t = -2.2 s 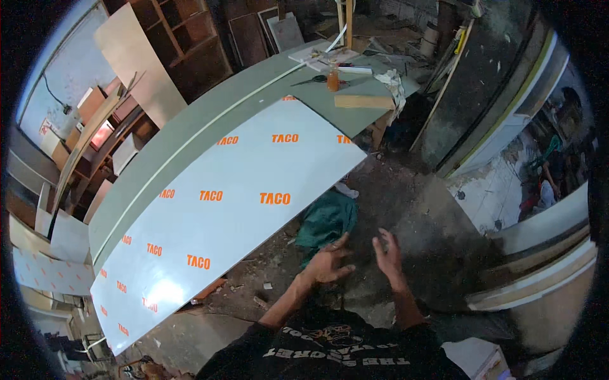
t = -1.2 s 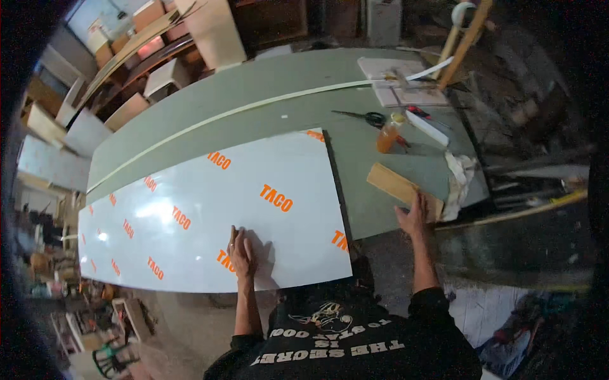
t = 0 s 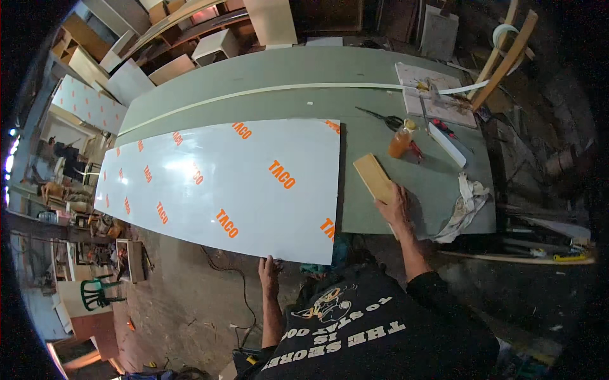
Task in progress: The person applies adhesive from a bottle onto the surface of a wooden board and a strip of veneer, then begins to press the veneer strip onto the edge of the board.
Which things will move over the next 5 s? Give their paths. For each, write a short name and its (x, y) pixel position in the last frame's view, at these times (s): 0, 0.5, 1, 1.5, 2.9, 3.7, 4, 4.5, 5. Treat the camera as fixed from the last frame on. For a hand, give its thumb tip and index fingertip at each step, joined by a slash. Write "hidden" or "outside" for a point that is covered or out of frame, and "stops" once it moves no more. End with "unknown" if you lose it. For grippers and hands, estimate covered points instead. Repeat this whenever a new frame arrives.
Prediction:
white TACO laminated board: (217, 188) (221, 193) (216, 184) (219, 190) (224, 190) (219, 184) (223, 186) (231, 175) (230, 169)
left hand: (269, 258)/(272, 253) (273, 257)/(283, 257) (287, 247)/(300, 257) (284, 250)/(299, 256) (291, 256)/(277, 246) (304, 254)/(302, 235) (302, 255)/(301, 238) (306, 253)/(307, 239) (304, 253)/(310, 238)
right hand: (378, 202)/(392, 181) (380, 202)/(388, 177) (380, 189)/(386, 169) (377, 187)/(381, 173) (337, 230)/(324, 223) (346, 222)/(335, 219) (340, 220)/(345, 226) (363, 206)/(352, 205) (384, 172)/(392, 163)

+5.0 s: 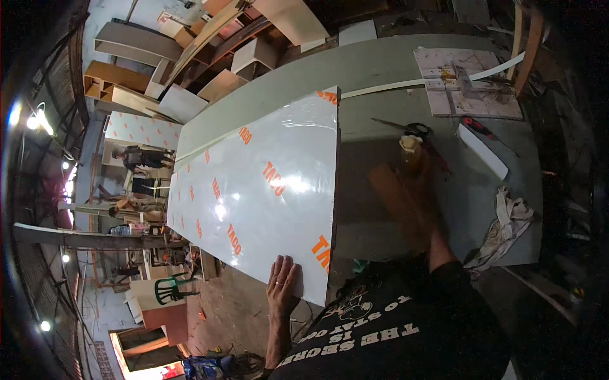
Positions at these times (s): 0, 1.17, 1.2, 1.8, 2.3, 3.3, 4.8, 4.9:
white TACO laminated board: (252, 185) (248, 187) (248, 191) (257, 187) (257, 191) (258, 190) (263, 193) (263, 193)
bottle of amber adhesive: (411, 157) (434, 187) (431, 192) hidden hidden (479, 201) stops
left hand: (296, 276)/(296, 263) (304, 276)/(303, 262) (305, 276)/(304, 261) (317, 269)/(319, 254) (333, 263)/(335, 247) (335, 269)/(334, 245) (330, 267)/(331, 245) (328, 266)/(330, 246)
right hand: (406, 174)/(418, 159) (431, 178)/(431, 163) (422, 188)/(429, 169) (466, 221)/(467, 194) (476, 211)/(466, 182) (416, 213)/(416, 198) (404, 199)/(408, 188) (403, 200)/(406, 190)

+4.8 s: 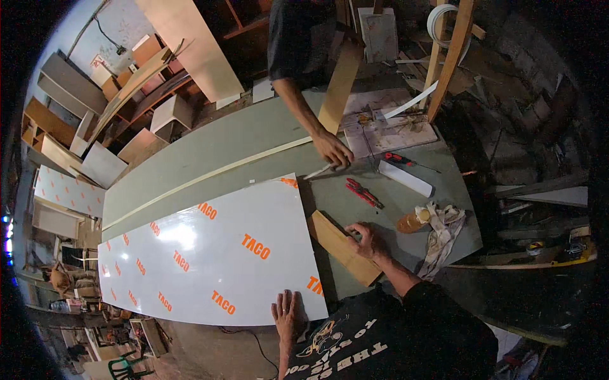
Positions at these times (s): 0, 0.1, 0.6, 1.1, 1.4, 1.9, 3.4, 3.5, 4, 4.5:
tan veneer strip: (340, 84) (340, 84) (340, 84) (340, 84) (340, 84) (340, 84) (137, 231) (120, 288) (142, 350) (126, 362)
left hand: (298, 312)/(293, 293) (296, 312)/(293, 294) (302, 314)/(296, 292) (303, 312)/(298, 292) (305, 313)/(298, 292) (307, 316)/(298, 292) outside outside outside outside
right hand: (348, 238)/(348, 229) (348, 239)/(348, 231) (348, 239)/(350, 232) (350, 238)/(350, 231) (350, 237)/(350, 231) (317, 196)/(319, 191) (165, 222)/(166, 224) (146, 269)/(146, 271) outside outside

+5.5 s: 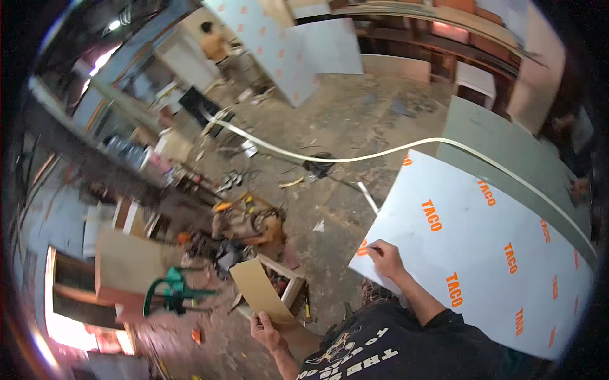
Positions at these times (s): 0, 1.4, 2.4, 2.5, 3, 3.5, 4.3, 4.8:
tan veneer strip: (263, 294) (278, 114) (357, 69) (364, 70) (388, 57) (429, 61) (495, 120) (496, 130)
left hand: (259, 312)/(262, 307) (272, 117)/(272, 121) (356, 71)/(352, 72) (362, 71)/(360, 73) (387, 60)/(388, 64) (422, 58)/(421, 57) (512, 121)/(520, 131) (509, 148)/(514, 159)
right hand: (367, 248)/(369, 249) (427, 204)/(420, 214) (432, 232)/(427, 235) (427, 204)/(427, 208) (390, 69)/(390, 75) (440, 72)/(441, 78) (443, 114)/(442, 119) (444, 113)/(441, 116)

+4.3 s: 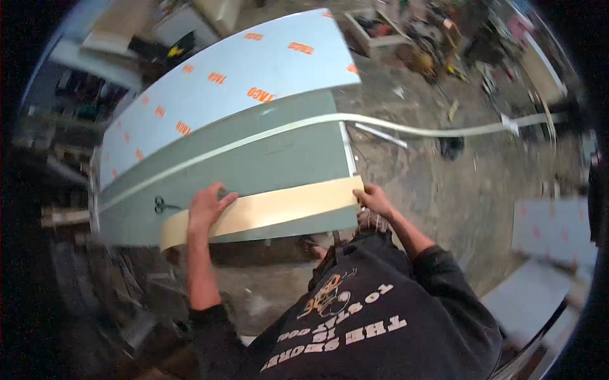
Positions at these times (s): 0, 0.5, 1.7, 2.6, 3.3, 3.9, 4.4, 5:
tan veneer strip: (266, 208) (267, 217) (252, 234) (256, 219) (266, 213) stops
left hand: (235, 201)/(222, 197) (243, 202)/(235, 195) (189, 257)/(192, 250) (185, 228)/(191, 240) (273, 226)/(272, 199) (269, 227)/(267, 204) stops
right hand: (354, 190)/(354, 193) (355, 204)/(358, 201) (369, 200)/(372, 206) (361, 203)/(371, 197) (358, 200)/(357, 202) stops

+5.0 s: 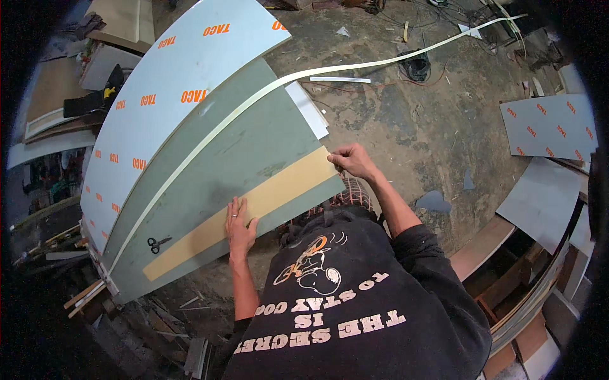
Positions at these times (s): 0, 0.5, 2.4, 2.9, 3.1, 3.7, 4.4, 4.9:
long metal file: hidden hidden hidden (416, 66) (398, 84) (326, 154) (329, 156) (326, 138)
left hand: (255, 220)/(243, 199) (255, 219)/(243, 199) (319, 175)/(324, 162) (318, 176)/(324, 164) (314, 177)/(323, 164) stops
right hand: (331, 157)/(333, 162) (332, 157)/(331, 158) (415, 78)/(416, 70) (431, 72)/(426, 55) (423, 77)/(418, 69) (341, 186)/(340, 170) (341, 177)/(338, 170) (341, 166)/(338, 156)

